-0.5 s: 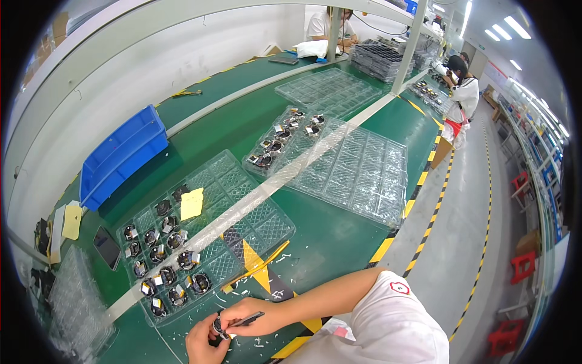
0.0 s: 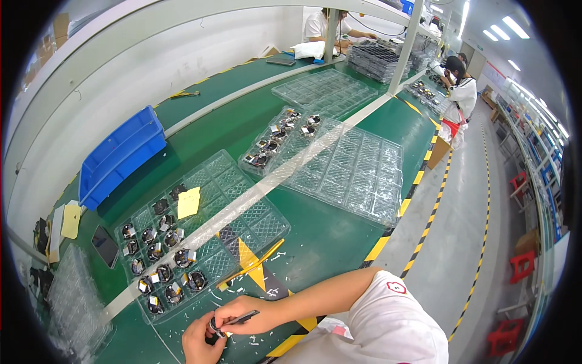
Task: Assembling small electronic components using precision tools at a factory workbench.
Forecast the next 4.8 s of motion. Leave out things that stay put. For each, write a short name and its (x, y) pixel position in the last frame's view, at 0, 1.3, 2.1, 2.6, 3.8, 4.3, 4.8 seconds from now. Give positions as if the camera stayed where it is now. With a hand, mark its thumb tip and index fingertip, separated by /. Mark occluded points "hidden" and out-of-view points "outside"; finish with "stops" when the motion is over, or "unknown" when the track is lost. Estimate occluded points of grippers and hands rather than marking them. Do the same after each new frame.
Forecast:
round smartwatch casing with battery: (215, 328) (229, 317) (236, 322) stops
silver utility knife: hidden (241, 307) (248, 317) (246, 312) (247, 306) stops
left hand: (224, 335)/(212, 315) (226, 328)/(219, 308) (233, 333)/(226, 315) stops

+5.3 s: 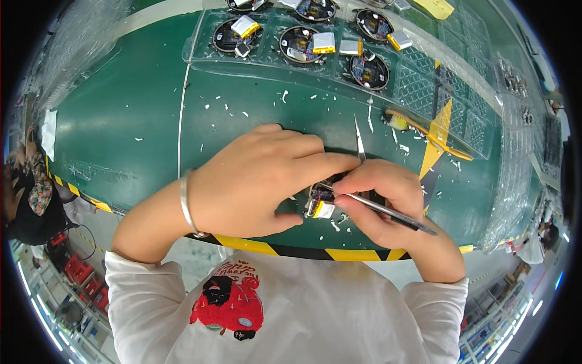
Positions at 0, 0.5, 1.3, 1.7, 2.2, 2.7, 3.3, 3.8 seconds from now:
round smartwatch casing with battery: (327, 192) (318, 162) (310, 160) (318, 170) (335, 180) (336, 180) (338, 178) (340, 177)
silver utility knife: (382, 209) (421, 188) (416, 183) (403, 179) (400, 178) (398, 193) (399, 193) (382, 207)
left hand: (300, 199)/(351, 159) (307, 189)/(315, 143) (295, 185)/(319, 138) (305, 199)/(315, 143) (309, 198)/(331, 158) (312, 198)/(333, 159) stops
right hand: (338, 200)/(340, 191) (379, 189)/(390, 165) (367, 174)/(374, 168) (351, 174)/(360, 163) (347, 172)/(354, 165) (350, 173)/(357, 171) (350, 174)/(360, 172) (344, 178)/(354, 178)

